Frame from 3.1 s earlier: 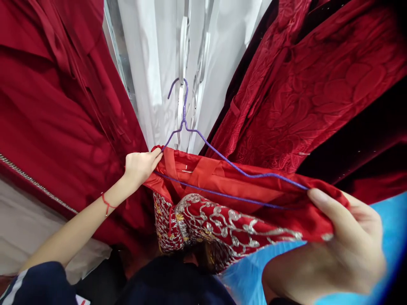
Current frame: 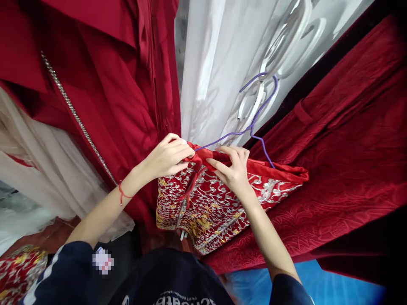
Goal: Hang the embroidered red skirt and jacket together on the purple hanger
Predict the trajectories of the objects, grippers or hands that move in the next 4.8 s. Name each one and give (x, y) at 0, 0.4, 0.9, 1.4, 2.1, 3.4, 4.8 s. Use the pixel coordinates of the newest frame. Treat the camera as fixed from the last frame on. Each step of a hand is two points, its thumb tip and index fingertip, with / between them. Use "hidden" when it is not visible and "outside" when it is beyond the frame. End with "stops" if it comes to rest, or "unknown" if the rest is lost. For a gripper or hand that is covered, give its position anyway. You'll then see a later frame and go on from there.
embroidered red skirt: (207, 202) (209, 202) (205, 195) (215, 189) (211, 186) (204, 189) (211, 185)
left hand: (188, 159)/(192, 156) (203, 174)/(205, 162) (208, 149)/(206, 157) (208, 137)/(202, 144) (214, 138)/(201, 152) unknown
right hand: (211, 162)/(207, 159) (211, 167)/(208, 165) (211, 182)/(210, 183) (183, 193)/(186, 200) (187, 191)/(184, 201) (180, 203)/(179, 213) (185, 183)/(180, 190)

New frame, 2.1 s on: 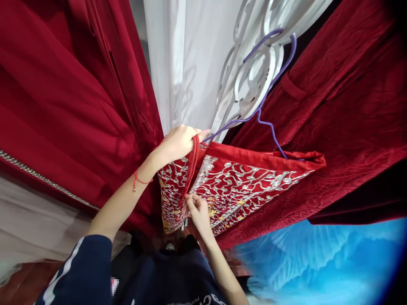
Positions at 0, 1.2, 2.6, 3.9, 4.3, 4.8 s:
embroidered red skirt: (215, 185) (205, 187) (211, 182) (198, 197) (192, 204) (196, 208)
right hand: (186, 194)/(185, 205) (183, 210)/(183, 220) (186, 191)/(181, 199) (206, 159)/(211, 153) (201, 159)/(199, 156) (210, 199)/(207, 201)

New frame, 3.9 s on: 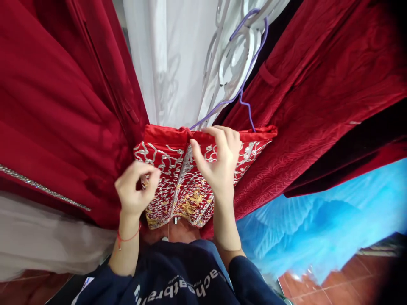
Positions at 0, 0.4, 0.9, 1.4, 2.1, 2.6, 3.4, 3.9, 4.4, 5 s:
embroidered red skirt: (191, 176) (185, 185) (189, 187) (195, 175) (193, 173) (181, 177) (185, 177) (186, 178) (186, 178) (187, 173)
left hand: (161, 171)/(160, 172) (191, 129)/(180, 129) (180, 146)/(187, 154) (165, 177)/(171, 174) (182, 195)/(185, 199) (176, 177)/(176, 168) (181, 167)/(184, 169) (181, 168)/(184, 170) (184, 171)/(187, 174) (174, 171)/(176, 173)
right hand: (196, 140)/(201, 134) (191, 142)/(189, 139) (202, 178)/(199, 181) (207, 187)/(197, 195) (198, 182)/(196, 176) (183, 176)/(178, 173) (193, 164)/(201, 158) (193, 174)/(200, 165) (192, 174)/(204, 164) (195, 181)/(190, 181)

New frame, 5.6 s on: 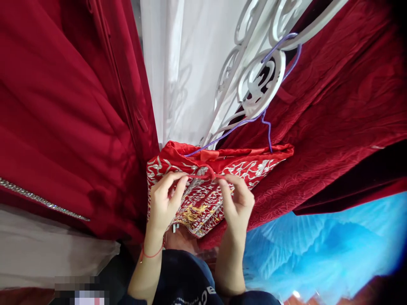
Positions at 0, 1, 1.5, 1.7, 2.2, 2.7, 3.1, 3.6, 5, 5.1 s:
embroidered red skirt: (200, 191) (208, 194) (220, 188) (214, 190) (212, 198) (214, 196) (223, 198) (238, 199) (238, 206) (237, 203)
purple wire hanger: (263, 115) (263, 115) (263, 115) (263, 115) (263, 115) (263, 115) (263, 115) (263, 115) (261, 107) (265, 100)
left hand: (184, 179)/(187, 179) (177, 173)/(182, 169) (214, 208)/(208, 204) (212, 206)/(205, 204) (196, 170)/(193, 169) (181, 161)/(178, 159) (173, 157)/(168, 157) (175, 149)/(163, 142) (147, 149)/(144, 148) (147, 144)/(144, 146)
right hand: (219, 181)/(218, 180) (211, 200)/(205, 199) (221, 205)/(211, 201) (219, 201)/(204, 196) (223, 175)/(218, 172) (237, 162)/(235, 160) (234, 161)/(230, 159) (287, 160)/(285, 150) (308, 162)/(292, 163) (313, 160)/(297, 160)

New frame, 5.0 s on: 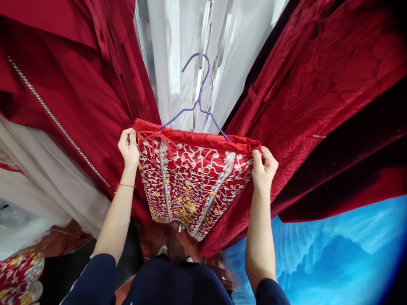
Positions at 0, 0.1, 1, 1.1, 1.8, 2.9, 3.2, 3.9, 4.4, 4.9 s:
embroidered red skirt: (189, 178) (187, 174) (186, 170) (186, 169) (186, 170) (196, 178) (197, 180) (195, 175) stops
left hand: (132, 129)/(136, 132) (132, 126)/(135, 130) (142, 136)/(142, 134) (138, 134)/(140, 134) (145, 137)/(143, 142) (142, 145)/(143, 144) (149, 125)/(147, 125) (153, 125)/(151, 126) (136, 128)/(145, 134) (147, 155)/(145, 160)
right hand: (254, 150)/(249, 153) (255, 147)/(251, 149) (255, 158)/(248, 164) (253, 159)/(249, 167) (245, 162)/(248, 166) (256, 171)/(250, 162) (252, 155)/(250, 153) (256, 149)/(254, 145) (243, 156)/(251, 164) (229, 184)/(233, 182)

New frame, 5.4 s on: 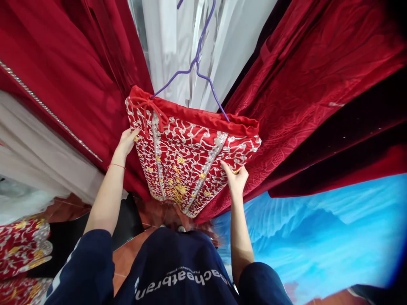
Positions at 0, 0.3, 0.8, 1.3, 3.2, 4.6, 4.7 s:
embroidered red skirt: (186, 152) (184, 151) (182, 151) (177, 141) (177, 142) (179, 146) (179, 148)
left hand: (141, 129)/(139, 131) (141, 128)/(131, 119) (151, 111)/(148, 102) (133, 85)/(138, 82) unknown
right hand: (224, 164)/(229, 166) (256, 147)/(274, 130) (233, 136)/(236, 127) (240, 118)/(249, 122) (244, 109)/(256, 117) (256, 124)/(253, 138) (246, 126)/(246, 132)

